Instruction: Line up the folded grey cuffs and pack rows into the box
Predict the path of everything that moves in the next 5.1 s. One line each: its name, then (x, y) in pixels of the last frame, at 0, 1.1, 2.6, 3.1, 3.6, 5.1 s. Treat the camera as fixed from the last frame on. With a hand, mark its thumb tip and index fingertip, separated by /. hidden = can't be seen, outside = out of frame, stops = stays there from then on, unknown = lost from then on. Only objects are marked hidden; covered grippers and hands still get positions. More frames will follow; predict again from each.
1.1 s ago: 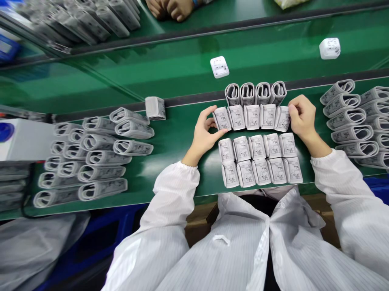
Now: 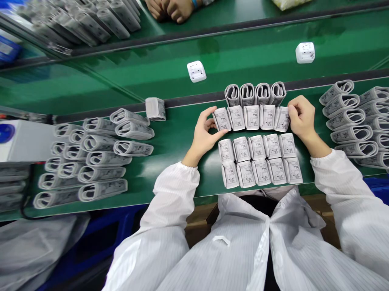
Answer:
right hand: (287, 106)/(289, 113) (287, 105)/(289, 113) (290, 107)/(288, 113) (290, 106)/(285, 112) (289, 107)/(284, 111) (280, 112)/(285, 113)

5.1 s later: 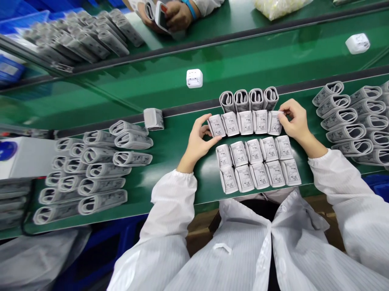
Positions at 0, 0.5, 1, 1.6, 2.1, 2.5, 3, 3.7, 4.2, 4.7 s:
row of five folded grey cuffs: (246, 123) (246, 122) (242, 120) (240, 115) stops
row of folded grey cuffs: (254, 151) (254, 151) (254, 151) (254, 151) (249, 140) (247, 139) stops
left hand: (222, 139)/(210, 116) (222, 140)/(210, 115) (221, 137)/(209, 122) (226, 150)/(219, 151) (218, 141)/(217, 142) (217, 139)/(219, 137) (216, 137)/(219, 136) (216, 138)/(219, 136) (216, 137)/(216, 139) (218, 138)/(214, 140)
right hand: (274, 115)/(280, 115) (276, 115)/(280, 115) (272, 120)/(277, 116) (277, 146)/(288, 138) (270, 116)/(291, 124) (275, 117)/(292, 125) (275, 117)/(292, 125) stops

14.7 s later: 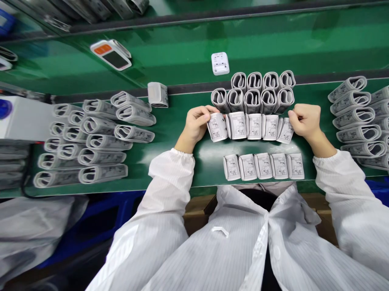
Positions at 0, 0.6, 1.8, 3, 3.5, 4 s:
left hand: (211, 114)/(204, 120) (208, 113)/(203, 119) (221, 124)/(215, 119) (223, 126)/(210, 117) stops
right hand: (284, 112)/(301, 121) (283, 113)/(300, 122) (290, 107)/(300, 118) (290, 109)/(300, 121) (289, 112)/(295, 122) (271, 130)/(268, 126)

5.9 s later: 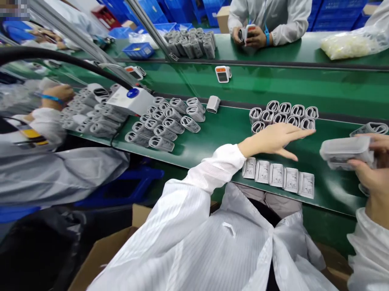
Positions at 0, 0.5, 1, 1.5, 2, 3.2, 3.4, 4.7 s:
row of folded grey cuffs: (274, 131) (273, 136) (273, 136) (278, 137) (281, 144) stops
folded grey cuff: (343, 149) (253, 173) (183, 134) stops
folded grey cuff: (346, 162) (276, 174) (316, 152) hidden hidden hidden hidden hidden
left hand: (295, 156)/(313, 134) (247, 180)/(239, 170) (196, 140)/(174, 132) (264, 144)/(256, 125) (260, 156)/(257, 126) (258, 157)/(256, 130) stops
right hand: (335, 166)/(353, 143) (284, 178)/(281, 172) (304, 156)/(307, 137) (287, 151)/(290, 134) (304, 138)/(294, 142) (305, 138)/(296, 143) (305, 138)/(296, 143) (300, 141)/(296, 144)

